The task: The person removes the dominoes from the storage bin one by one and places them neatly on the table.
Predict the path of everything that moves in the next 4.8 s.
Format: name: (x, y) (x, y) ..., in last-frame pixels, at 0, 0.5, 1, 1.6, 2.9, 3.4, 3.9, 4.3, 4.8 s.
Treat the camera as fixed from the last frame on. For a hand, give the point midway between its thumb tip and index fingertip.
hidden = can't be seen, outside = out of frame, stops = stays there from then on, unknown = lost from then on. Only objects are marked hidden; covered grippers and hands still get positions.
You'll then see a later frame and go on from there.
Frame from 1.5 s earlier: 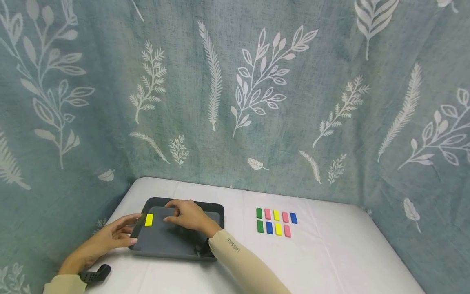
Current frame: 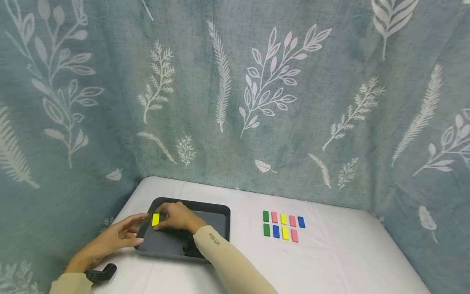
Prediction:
yellow domino: (156, 219) (156, 218) (156, 218) (170, 212) (218, 209) (241, 214) (260, 223) (274, 227) (293, 233)
right hand: (164, 218) (167, 216) (167, 215) (180, 210) (226, 209) (247, 214) (266, 222) (281, 226) (299, 231)

